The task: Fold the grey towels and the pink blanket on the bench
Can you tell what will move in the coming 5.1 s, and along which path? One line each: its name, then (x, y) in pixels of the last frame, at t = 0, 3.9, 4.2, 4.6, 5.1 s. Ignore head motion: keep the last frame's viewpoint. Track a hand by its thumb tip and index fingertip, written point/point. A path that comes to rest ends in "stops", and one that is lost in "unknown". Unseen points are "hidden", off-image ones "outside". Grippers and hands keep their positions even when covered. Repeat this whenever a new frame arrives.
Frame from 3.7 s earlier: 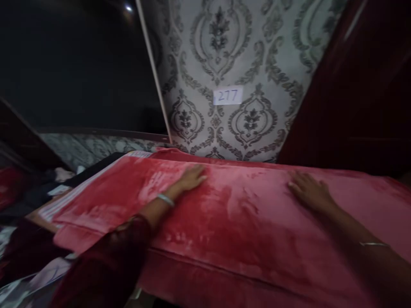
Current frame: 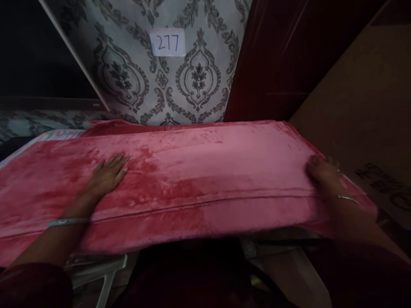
pink plush blanket: (183, 181) (176, 163) (189, 156) (198, 152) (197, 152)
right hand: (309, 158)/(309, 154) (302, 159)/(305, 152) (306, 147)/(303, 142) (289, 129)/(285, 133) (278, 121)/(278, 121)

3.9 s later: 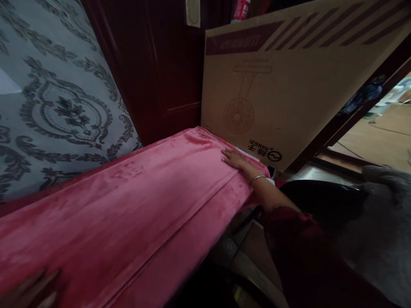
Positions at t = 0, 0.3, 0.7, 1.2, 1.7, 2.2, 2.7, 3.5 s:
pink plush blanket: (90, 240) (92, 228) (114, 208) (116, 207) (116, 212) (116, 218) (115, 213) (127, 222)
right hand: (220, 158)/(220, 151) (218, 148)/(215, 144) (202, 138)/(201, 141) (193, 133)/(194, 133) (188, 133)/(191, 135) (189, 133)/(190, 133) (194, 147)/(192, 142) (130, 186)/(122, 177)

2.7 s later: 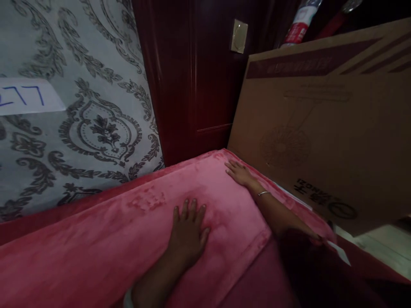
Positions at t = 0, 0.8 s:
pink plush blanket: (125, 252) (136, 269)
left hand: (205, 228)/(204, 207) (121, 220)/(119, 205)
right hand: (222, 173)/(220, 166) (147, 217)/(141, 203)

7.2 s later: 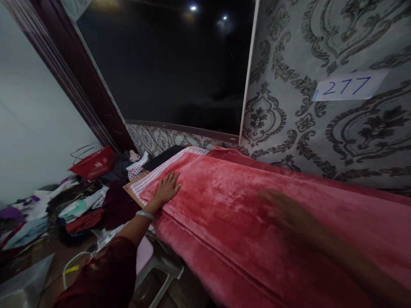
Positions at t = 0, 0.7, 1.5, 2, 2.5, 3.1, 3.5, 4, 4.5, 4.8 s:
pink plush blanket: (295, 231) (289, 210) (292, 217) (290, 214) (290, 216) (320, 256) (315, 257) (317, 261) (313, 256) (316, 261)
left hand: (180, 184)/(178, 174) (187, 157)/(184, 158) (189, 151)/(185, 154) (190, 153)/(187, 157) unknown
right hand: (262, 210)/(252, 196) (202, 234)/(192, 213) (202, 227)/(194, 210) (204, 224)/(194, 208) (203, 226)/(195, 206) (206, 228)/(199, 209) (388, 267)/(377, 237) outside outside outside

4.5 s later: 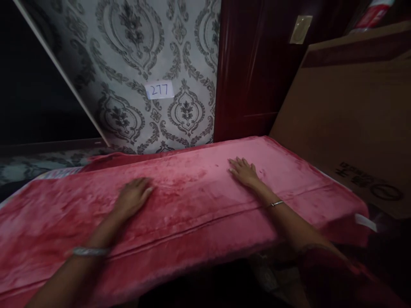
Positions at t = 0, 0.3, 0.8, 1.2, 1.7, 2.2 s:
left hand: (155, 188)/(154, 179) (208, 188)/(208, 176) (146, 184)/(143, 176) (130, 186)/(123, 180) (129, 185)/(123, 179) (138, 179)/(129, 173)
right hand: (230, 168)/(230, 161) (218, 173)/(216, 165) (218, 174)/(217, 167) (215, 172)/(215, 165) (197, 173)/(195, 166) (217, 161)/(216, 154)

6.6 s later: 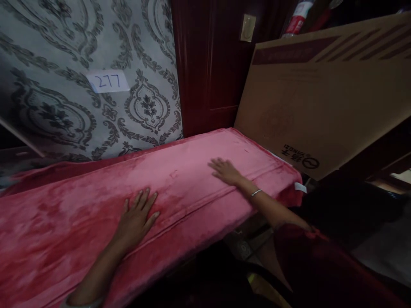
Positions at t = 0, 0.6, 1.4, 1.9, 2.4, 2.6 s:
pink plush blanket: (148, 205) (156, 209) (162, 209) (159, 209) (156, 203) (154, 202)
right hand: (212, 174)/(208, 165) (175, 187)/(169, 176) (169, 196)/(163, 187) (150, 205)/(143, 194) (154, 207)/(143, 196) (154, 207)/(146, 196)

